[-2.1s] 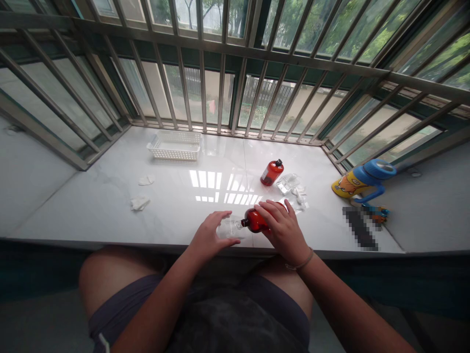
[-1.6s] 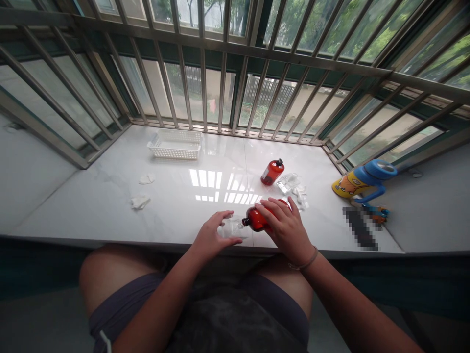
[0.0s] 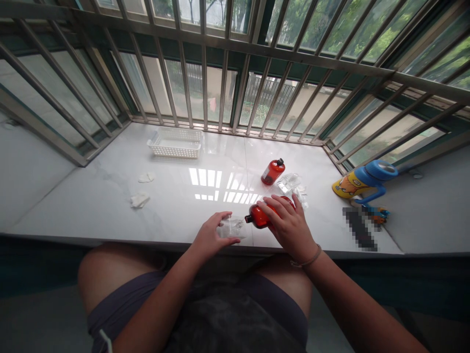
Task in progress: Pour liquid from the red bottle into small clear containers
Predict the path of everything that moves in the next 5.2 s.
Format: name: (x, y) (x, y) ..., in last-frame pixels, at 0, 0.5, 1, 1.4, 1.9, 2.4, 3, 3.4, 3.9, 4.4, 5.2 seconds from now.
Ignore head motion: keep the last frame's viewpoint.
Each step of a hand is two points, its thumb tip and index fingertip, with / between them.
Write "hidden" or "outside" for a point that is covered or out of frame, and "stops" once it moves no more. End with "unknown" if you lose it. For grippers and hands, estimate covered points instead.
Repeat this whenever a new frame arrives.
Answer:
red bottle: (269, 213) (269, 212) (271, 211) (271, 210) (273, 209) (273, 208) (275, 207) (276, 206) stops
right hand: (268, 215)/(258, 204) (269, 215)/(258, 203) (271, 215)/(258, 202) (272, 213)/(259, 202) (272, 212)/(260, 201) (272, 211)/(260, 202) (274, 211)/(261, 200) stops

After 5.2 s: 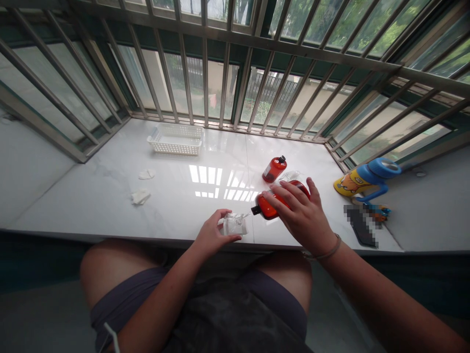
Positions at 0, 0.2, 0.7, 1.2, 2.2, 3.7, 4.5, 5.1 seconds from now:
red bottle: (281, 200) (280, 199) (280, 199) (279, 199) (278, 196) (276, 195) (273, 194) (270, 194)
right hand: (278, 206)/(264, 195) (279, 205)/(263, 196) (279, 205)/(262, 196) (280, 203)/(263, 196) (279, 200)/(259, 195) (276, 199)/(255, 197) (273, 199)/(248, 203) (272, 200)/(247, 206)

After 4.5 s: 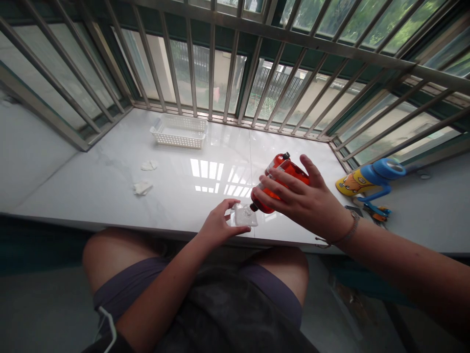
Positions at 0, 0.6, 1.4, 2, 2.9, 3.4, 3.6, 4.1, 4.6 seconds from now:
red bottle: (279, 188) (276, 188) (273, 194) (263, 209) (254, 205) (254, 205) (254, 205) (257, 206) (253, 211)
small clear square container: (245, 216) (244, 216) (243, 215) (222, 202) (216, 200) stops
small black bottle cap: hidden hidden hidden (289, 204) (287, 206) (285, 204) (282, 204) (266, 200) (259, 205)
left hand: (249, 230)/(240, 204) (249, 230)/(241, 204) (249, 231)/(240, 205) (221, 217)/(213, 196) (209, 210)/(203, 191) (209, 210)/(207, 182) (237, 217)/(233, 181) (267, 216)/(265, 189) (260, 221)/(257, 192)
right hand: (278, 194)/(253, 197) (277, 194)/(251, 199) (274, 200)/(253, 195) (253, 216)/(267, 197) (288, 208)/(293, 202) (284, 209)/(284, 201) (283, 210)/(281, 200) (268, 205)/(264, 197) (260, 211)/(257, 198)

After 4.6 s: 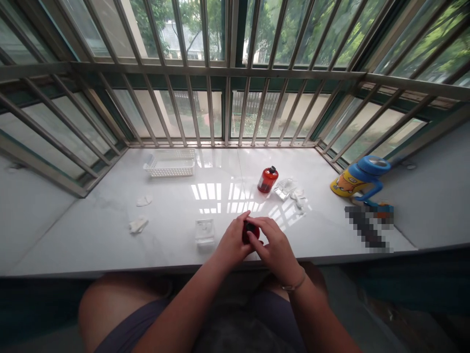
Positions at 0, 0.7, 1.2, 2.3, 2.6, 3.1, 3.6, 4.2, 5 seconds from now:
red bottle: (250, 231) (250, 233) (249, 234) (272, 206) stops
small clear square container: (205, 232) (205, 232) (205, 232) (212, 229) (224, 233) stops
small black bottle cap: (250, 227) (250, 228) (250, 229) (278, 197) stops
white pump head with tube: (300, 205) (300, 205) (300, 205) (303, 202) (302, 204) (313, 200) (245, 239) (227, 231) (224, 232)
left hand: (257, 243)/(249, 212) (259, 245)/(249, 213) (257, 241)/(249, 214) (225, 235)/(216, 216) (238, 241)/(227, 224) (236, 240)/(226, 222) (234, 241)/(226, 222) (230, 239)/(225, 221) (236, 240)/(224, 219)
right hand: (252, 233)/(247, 220) (255, 240)/(264, 226) (252, 233)/(255, 227) (301, 202)/(304, 197) (299, 206)/(303, 204) (311, 204)/(316, 203) (252, 248)/(248, 237) (230, 237)/(223, 230) (233, 244)/(235, 222)

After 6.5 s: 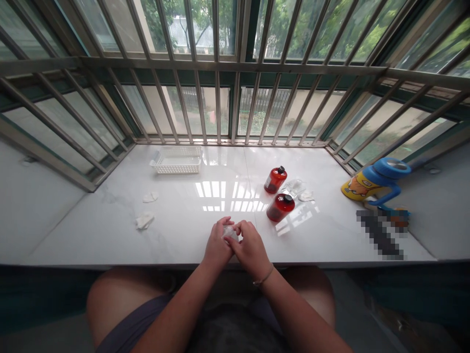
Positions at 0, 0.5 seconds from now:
small clear square container: (230, 236) (236, 244)
left hand: (234, 238)/(229, 220) (243, 253)/(232, 223)

